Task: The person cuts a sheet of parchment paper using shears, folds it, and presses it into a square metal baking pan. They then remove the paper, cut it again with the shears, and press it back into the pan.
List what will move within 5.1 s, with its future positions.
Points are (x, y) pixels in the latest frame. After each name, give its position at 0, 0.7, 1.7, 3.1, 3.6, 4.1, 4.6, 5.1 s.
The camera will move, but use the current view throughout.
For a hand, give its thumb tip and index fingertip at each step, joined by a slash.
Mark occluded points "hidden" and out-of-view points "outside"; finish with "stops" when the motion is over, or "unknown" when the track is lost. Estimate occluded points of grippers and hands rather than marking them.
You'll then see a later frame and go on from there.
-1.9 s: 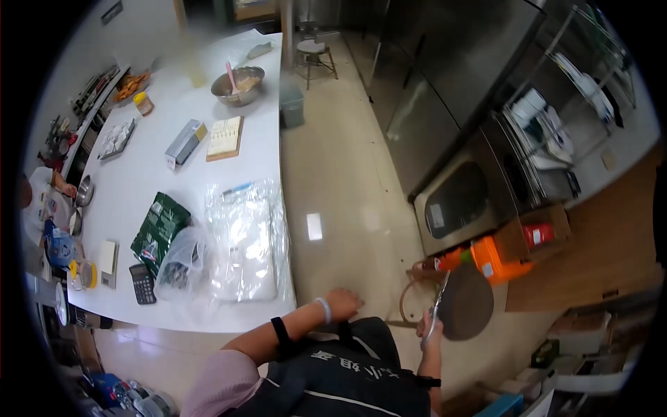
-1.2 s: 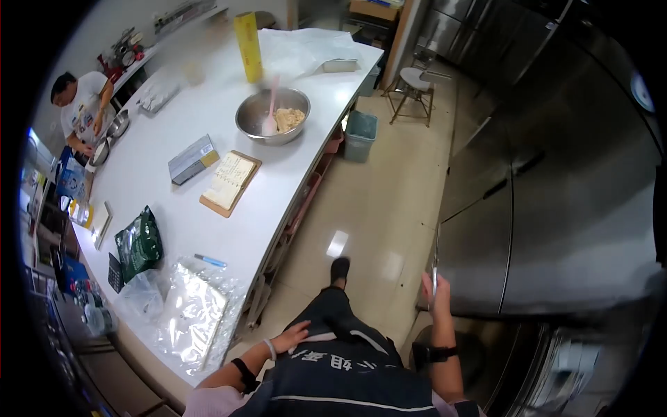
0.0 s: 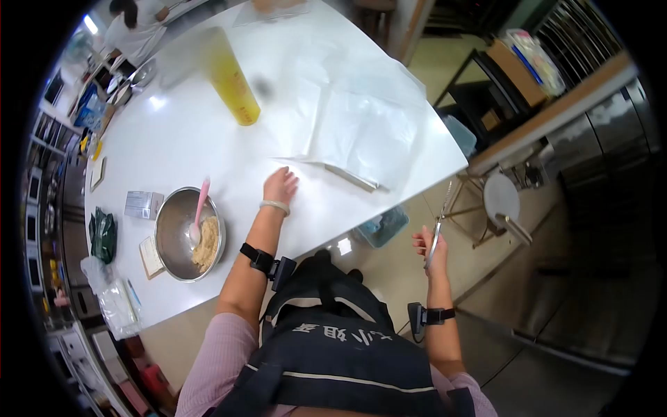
silver metal shears: (439, 222) (421, 158) (423, 130) (430, 140) (489, 114) (494, 146) (481, 180) (466, 182)
white parchment paper sheet: (354, 117) (354, 117) (364, 138) (341, 170) (356, 135) (362, 132) (358, 141) (365, 151)
yellow roll of plastic wrap: (231, 81) (218, 84) (188, 106) stops
left hand: (284, 162)/(281, 161) (193, 63)/(186, 52) (346, 168)/(338, 178) (292, 220)/(279, 195) (301, 194)/(282, 177) (325, 181)/(315, 160) (298, 181)/(295, 170) (285, 197)/(274, 191)
right hand: (425, 227)/(422, 233) (404, 157)/(407, 160) (411, 132)/(412, 138) (416, 139)/(417, 141) (465, 100)/(469, 106) (484, 130)/(487, 136) (465, 177)/(469, 177) (451, 186)/(455, 186)

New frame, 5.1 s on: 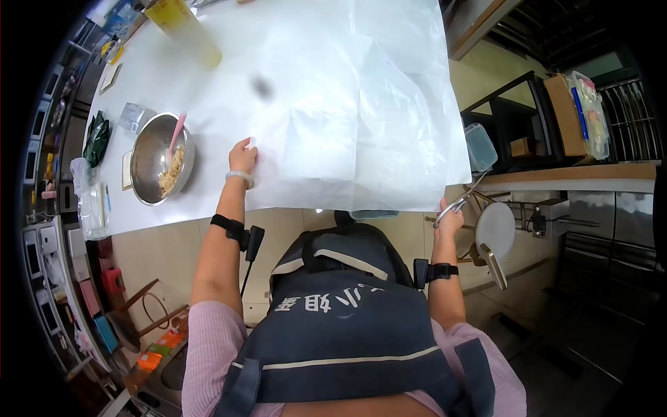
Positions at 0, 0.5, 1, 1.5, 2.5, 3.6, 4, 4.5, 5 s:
silver metal shears: (461, 201) (457, 212) (454, 208) (454, 207) (450, 192) (474, 194) (457, 198) (448, 194) (442, 193)
white parchment paper sheet: (360, 125) (358, 126) (344, 127) (347, 123) (354, 122) (357, 136) (363, 137) (361, 135) (353, 139)
left hand: (258, 147)/(251, 137) (268, 147)/(249, 129) (286, 143)/(280, 126) (319, 151)/(316, 128) (328, 155)/(322, 132) (326, 180)/(326, 152) (335, 173)/(339, 139) (329, 178)/(340, 143) (319, 179)/(342, 143)
right hand: (442, 198)/(448, 200) (440, 206)/(444, 208) (434, 204)/(439, 208) (435, 202)/(439, 207) (432, 185)/(439, 189) (446, 197)/(461, 198) (432, 205)/(443, 205) (428, 201)/(438, 201) (424, 203)/(433, 204)

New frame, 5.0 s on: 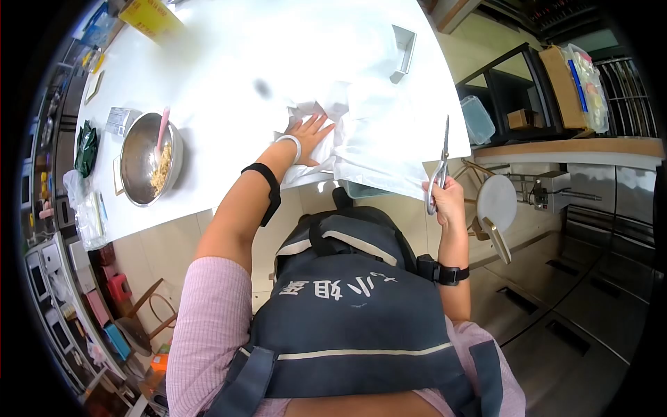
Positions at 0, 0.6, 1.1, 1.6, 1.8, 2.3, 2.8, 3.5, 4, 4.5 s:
silver metal shears: (441, 167) (437, 141) (423, 106) (427, 111) (424, 117) (438, 120) (444, 107) (451, 82) (433, 176) (386, 175)
white parchment paper sheet: (344, 117) (351, 118) (336, 112) (336, 110) (336, 110) (338, 112) (339, 113) (336, 117) (298, 124) (291, 110)
left hand: (312, 161)/(333, 121) (312, 159)/(335, 122) (322, 152)/(336, 120) (313, 160)/(329, 120) (309, 161)/(328, 119) (315, 160)/(329, 113) (313, 157)/(327, 118) (245, 139)/(241, 158) (147, 79)/(143, 80) (321, 178)/(327, 174)
right hand: (423, 178)/(432, 179) (425, 151)/(436, 161) (403, 110)/(413, 116) (410, 120)/(423, 125) (409, 126)/(424, 132) (420, 126)/(432, 133) (423, 106)/(430, 111) (431, 71)/(439, 72) (408, 152)/(421, 162) (354, 160)/(368, 167)

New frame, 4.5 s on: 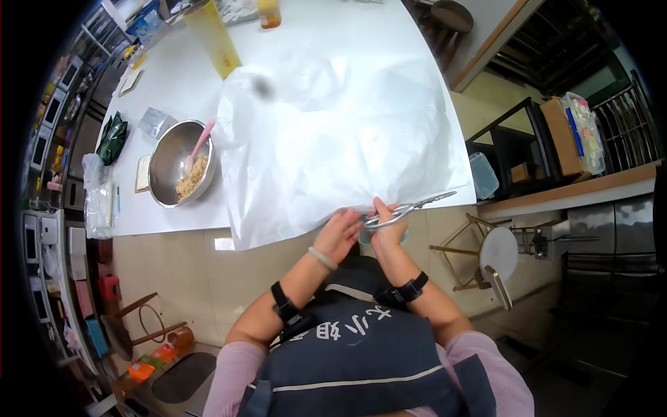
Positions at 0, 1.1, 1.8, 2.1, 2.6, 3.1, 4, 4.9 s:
silver metal shears: (403, 212) (386, 243) (406, 251) (425, 206) hidden hidden hidden hidden
white parchment paper sheet: (328, 146) (344, 138) (337, 149) (332, 144) (331, 148) (310, 144) (361, 67) outside
square metal baking pan: (335, 174) (335, 174) (335, 174) (335, 174) (335, 174) (335, 174) (343, 143) hidden
left hand: (348, 208)/(353, 207) (351, 188)/(349, 196) (361, 187)/(358, 189) (364, 176)/(362, 178) (340, 189)/(337, 191) (319, 222)/(296, 220) (288, 93)/(285, 99) (229, 55)/(229, 58)
right hand: (377, 197)/(388, 204) (385, 243)/(377, 259) (407, 252)/(401, 267) (417, 213)/(426, 218) (459, 156)/(429, 146) (421, 109)/(418, 108) (366, 120)/(372, 122) (367, 63)/(370, 59)

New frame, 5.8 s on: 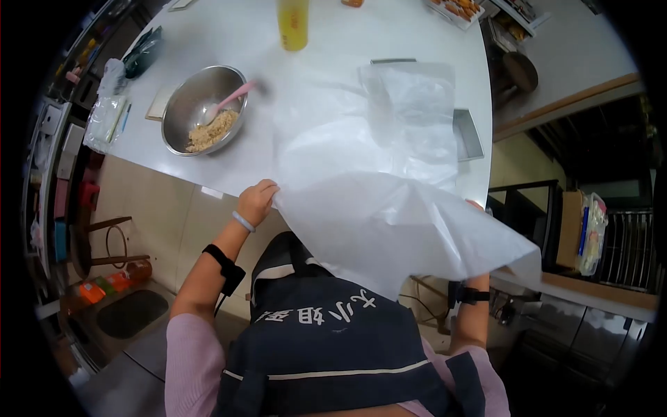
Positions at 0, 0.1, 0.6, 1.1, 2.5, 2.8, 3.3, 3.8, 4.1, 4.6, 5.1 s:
white parchment paper sheet: (380, 188) (380, 187) (357, 183) (357, 186) (352, 154) (357, 152) (338, 148) (319, 150) (314, 146) (330, 143) (365, 164)
left hand: (272, 192)/(278, 186) (272, 195)/(279, 186) (264, 195)/(274, 189) (251, 191)/(257, 188) (255, 182)/(247, 174) (288, 185)/(281, 161) stops
right hand: (468, 210)/(466, 200) (460, 213)/(469, 196) (432, 212)/(429, 196) (433, 211)/(433, 214) (423, 212)/(427, 217) (425, 219)/(431, 220) (397, 156)/(412, 147) (315, 85)/(326, 80) (317, 76)/(322, 79) (260, 151)/(268, 130) (379, 213)/(396, 199)

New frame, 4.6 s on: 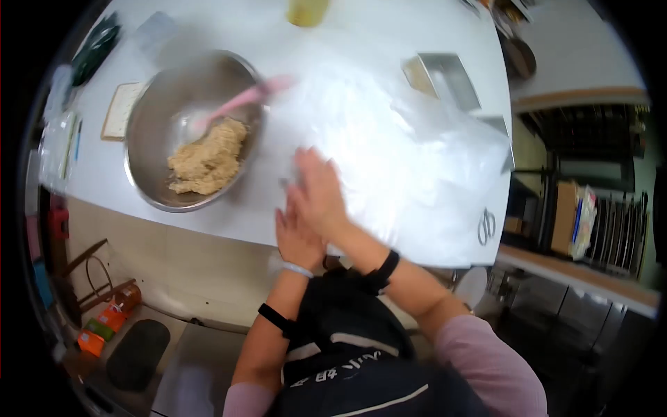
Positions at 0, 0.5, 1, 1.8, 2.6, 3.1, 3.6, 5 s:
silver metal shears: (486, 224) (486, 224) (486, 224) (486, 224) (491, 225) (470, 269) (418, 332) (422, 344)
white parchment paper sheet: (391, 172) (410, 183) (422, 180) (398, 208) (381, 158) (387, 156) (396, 181) (393, 191)
right hand: (292, 186)/(300, 154) (424, 237)/(441, 220) (393, 240)/(406, 218) (468, 247)/(472, 249) (486, 236)/(493, 224) (460, 276)/(460, 262) (429, 331)/(401, 316) (437, 335)/(408, 327)

